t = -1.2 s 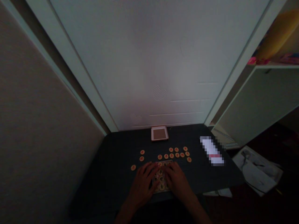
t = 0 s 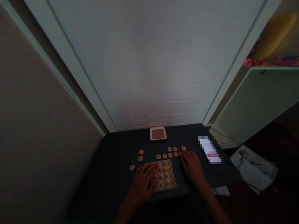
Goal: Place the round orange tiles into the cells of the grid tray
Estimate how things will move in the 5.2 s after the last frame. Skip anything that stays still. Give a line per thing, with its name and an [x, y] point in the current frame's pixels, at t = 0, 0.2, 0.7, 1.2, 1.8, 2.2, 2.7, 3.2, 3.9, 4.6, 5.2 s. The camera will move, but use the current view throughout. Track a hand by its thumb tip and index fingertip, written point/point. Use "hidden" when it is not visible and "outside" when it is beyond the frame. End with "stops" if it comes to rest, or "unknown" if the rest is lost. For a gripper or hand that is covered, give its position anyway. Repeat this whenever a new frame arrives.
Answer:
round orange tile: [181, 154] [181, 154] [181, 153] [179, 155] [176, 158] [178, 158] [176, 159] [179, 160] [177, 159] [178, 159] [174, 161]
right hand: [183, 158]/[179, 154] [182, 157]/[179, 156] [181, 157]/[180, 154] [179, 157]/[177, 152] [179, 161]/[176, 155] [180, 159]/[177, 154] [179, 161]/[176, 155] [178, 163]/[177, 156] [180, 160]/[176, 156] [179, 160]/[177, 156] [174, 162]/[172, 159]

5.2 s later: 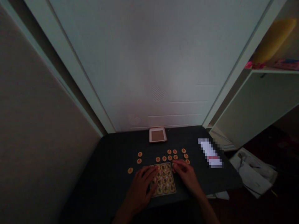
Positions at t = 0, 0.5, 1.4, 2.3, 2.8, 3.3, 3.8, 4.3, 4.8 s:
round orange tile: [174, 165] [164, 167] stops
round orange tile: [130, 170] [130, 170] [130, 170] [130, 170] [130, 170] [130, 171] [130, 171] [130, 171] [145, 167]
left hand: [156, 184]/[160, 170] [155, 185]/[160, 171] [156, 185]/[161, 171] [161, 185]/[165, 172] [159, 185]/[162, 172] [144, 177]/[148, 169] [130, 175]/[131, 166] [132, 174]/[131, 170] [148, 170]/[147, 165]
right hand: [174, 166]/[172, 162] [164, 167]/[162, 167] [168, 177]/[161, 170] [169, 178]/[162, 172] [168, 178]/[162, 174] [170, 178]/[165, 174] [180, 171]/[178, 168] stops

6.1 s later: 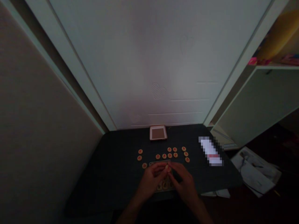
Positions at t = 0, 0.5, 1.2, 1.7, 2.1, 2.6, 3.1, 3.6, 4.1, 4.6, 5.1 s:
round orange tile: [168, 167] [174, 163] [176, 165] [177, 163] [176, 163] [175, 164] [170, 171] [166, 167] [168, 169] [169, 169] [169, 167]
left hand: [168, 170]/[169, 165] [157, 168]/[159, 166] [146, 172]/[146, 169] [145, 170]/[146, 168] [145, 170]/[146, 168] [149, 171]/[150, 169] [168, 172]/[170, 169] [167, 167]/[167, 165] [170, 170]/[170, 169] [169, 171]/[170, 167] [171, 169]/[171, 166]
right hand: [170, 175]/[168, 165] [174, 167]/[174, 161] [176, 165]/[175, 164] [177, 164]/[175, 160] [176, 166]/[176, 161] [178, 165]/[176, 162] [171, 176]/[167, 167] [168, 171]/[165, 164] [170, 171]/[168, 168] [170, 174]/[169, 167] [171, 168]/[169, 166]

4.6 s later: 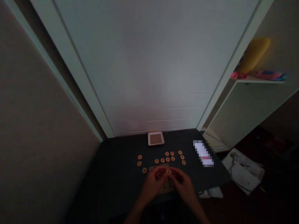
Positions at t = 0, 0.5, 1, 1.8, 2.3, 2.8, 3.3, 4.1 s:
round orange tile: [168, 171] [169, 170] [167, 166] [169, 165] [169, 167] [171, 167] [168, 166] [167, 167]
left hand: [169, 173]/[169, 170] [170, 171]/[170, 168] [168, 167]/[168, 166] [167, 167]/[167, 165] [169, 169]/[170, 167] [159, 175]/[161, 171] [160, 180]/[166, 173] [161, 181]/[166, 171]
right hand: [170, 176]/[168, 170] [171, 171]/[168, 169] [168, 167]/[166, 165] [170, 167]/[167, 163] [169, 171]/[167, 167] [172, 168]/[170, 166] [169, 166]/[168, 165] [168, 167]/[166, 167]

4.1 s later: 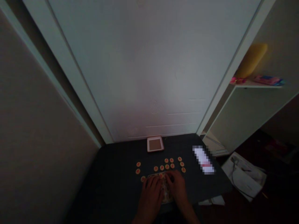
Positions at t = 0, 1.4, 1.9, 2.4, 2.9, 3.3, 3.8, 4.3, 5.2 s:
round orange tile: [172, 166] [172, 166] [172, 166] [172, 166] [175, 171] [174, 170] [168, 174] [165, 179] [164, 176]
left hand: [160, 190]/[165, 180] [141, 180]/[142, 170] [146, 169]/[147, 163] [168, 161]/[169, 160] [168, 160]/[169, 158] [170, 163]/[170, 159] [170, 174]/[169, 172] [167, 181]/[167, 177] [165, 177]/[167, 176]
right hand: [167, 175]/[166, 175] [176, 185]/[174, 184] [179, 182]/[177, 181] [177, 176]/[173, 169] [176, 176]/[173, 173] [175, 175]/[174, 167] [169, 179]/[168, 172] [167, 181]/[165, 177] [166, 177]/[165, 174]

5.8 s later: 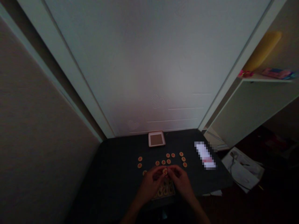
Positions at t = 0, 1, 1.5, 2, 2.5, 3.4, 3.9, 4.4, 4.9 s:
round orange tile: [165, 171] [164, 177] [174, 175] [159, 178] [166, 176] [171, 173] [171, 173] [154, 181] [153, 181]
left hand: [167, 174]/[168, 168] [165, 178]/[165, 176] [151, 172]/[151, 172] [160, 181]/[161, 174] [153, 182]/[154, 180] [149, 178]/[151, 175] [151, 183]/[153, 179] [151, 187]/[153, 182] [154, 185]/[155, 180]
right hand: [168, 170]/[166, 170] [166, 176]/[165, 177] [174, 174]/[173, 174] [163, 179]/[162, 177] [167, 175]/[164, 172] [171, 173]/[169, 171] [171, 173]/[169, 170] [157, 180]/[155, 179] [154, 180]/[155, 181]

